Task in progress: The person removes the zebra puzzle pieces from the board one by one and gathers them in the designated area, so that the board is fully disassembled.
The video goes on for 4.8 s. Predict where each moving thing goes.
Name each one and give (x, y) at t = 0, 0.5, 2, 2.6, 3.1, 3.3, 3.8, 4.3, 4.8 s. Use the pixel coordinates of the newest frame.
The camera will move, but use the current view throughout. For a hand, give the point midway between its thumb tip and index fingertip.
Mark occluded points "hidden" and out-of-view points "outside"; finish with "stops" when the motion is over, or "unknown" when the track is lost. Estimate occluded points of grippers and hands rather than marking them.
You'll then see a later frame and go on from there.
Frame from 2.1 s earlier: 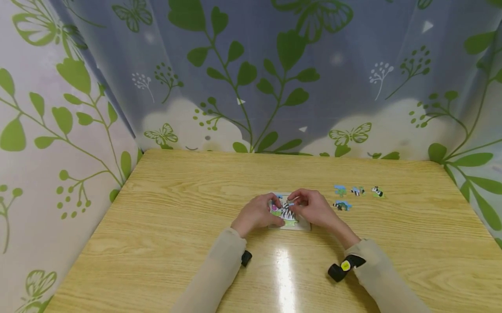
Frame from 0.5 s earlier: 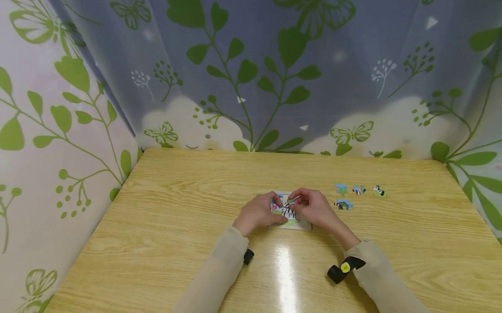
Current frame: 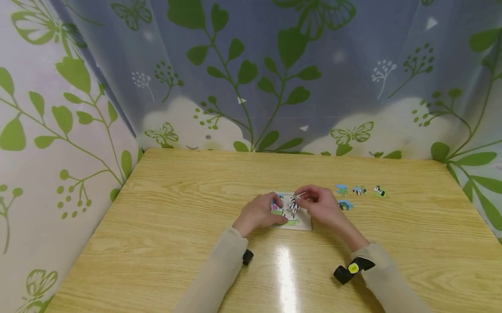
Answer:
black-and-white striped zebra body puzzle piece: (293, 205) (316, 204) (365, 207) stops
right hand: (294, 196) (315, 196) (360, 198) (348, 198) (324, 203) (313, 206) (296, 213) (292, 216) (293, 216)

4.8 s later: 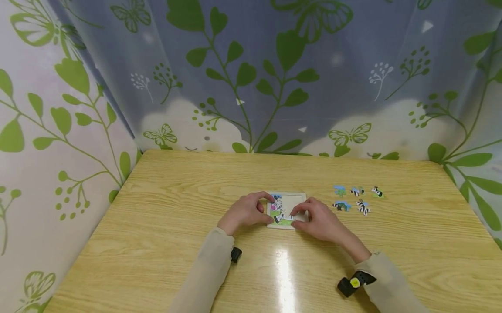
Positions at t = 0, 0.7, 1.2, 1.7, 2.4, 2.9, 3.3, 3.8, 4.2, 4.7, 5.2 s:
green and white zebra legs puzzle piece: (287, 220) (287, 220) (299, 213) (317, 208) (349, 206) (373, 206) (382, 207) stops
left hand: (272, 209) (273, 209) (273, 209) (273, 210) (272, 209) (273, 209) (273, 209) (273, 209) (273, 209) (272, 198) (272, 198)
right hand: (291, 217) (292, 216) (303, 208) (321, 205) (351, 201) (373, 200) (382, 201) (382, 201) (379, 200) (351, 197) (314, 196)

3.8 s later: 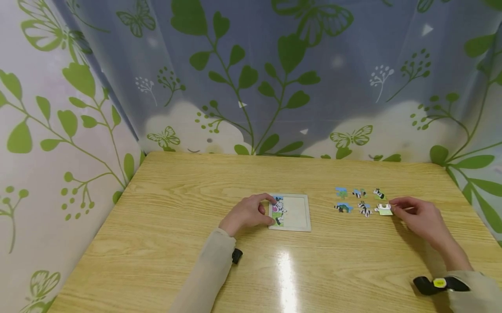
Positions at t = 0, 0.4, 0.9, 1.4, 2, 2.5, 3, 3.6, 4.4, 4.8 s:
left hand: (274, 211) (274, 210) (274, 199) stops
right hand: (383, 202) (381, 201) (353, 199) (316, 198) (288, 199) (282, 202) (282, 203) (282, 202) (284, 198) (292, 197)

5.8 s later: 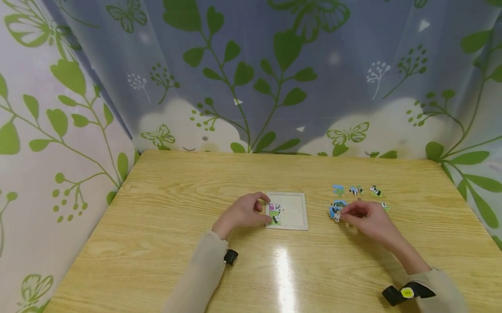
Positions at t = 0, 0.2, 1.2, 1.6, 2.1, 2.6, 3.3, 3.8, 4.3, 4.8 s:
blue zebra head puzzle piece: (336, 213) (340, 217) (343, 221) stops
pink and white zebra muzzle puzzle piece: (275, 208) (275, 208) (275, 208) (275, 208) (275, 208) (275, 208) (274, 207) (274, 206) (279, 204) (303, 203)
right hand: (335, 212) (340, 216) (334, 208) (314, 204) (290, 202) (281, 203) (278, 206) (278, 204) (283, 201) (306, 201)

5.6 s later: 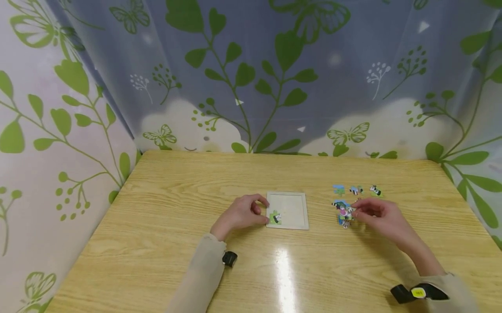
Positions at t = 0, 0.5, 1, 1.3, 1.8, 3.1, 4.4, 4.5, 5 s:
pink and white zebra muzzle puzzle piece: (346, 212) (362, 221) (365, 222) stops
right hand: (348, 208) (362, 213) (364, 216) (364, 215) (357, 209) (300, 207) (279, 215) stops

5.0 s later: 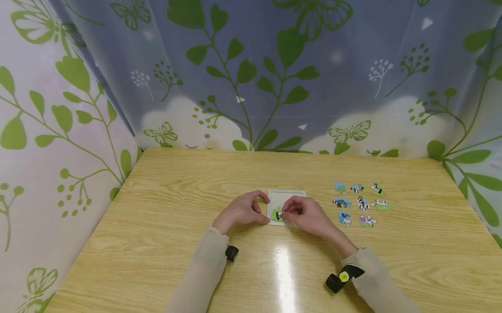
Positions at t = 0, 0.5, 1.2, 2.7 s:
green corner puzzle piece with black hoof: (277, 215) (289, 210) (318, 206) (385, 219)
right hand: (281, 211) (292, 206) (320, 202) (385, 213)

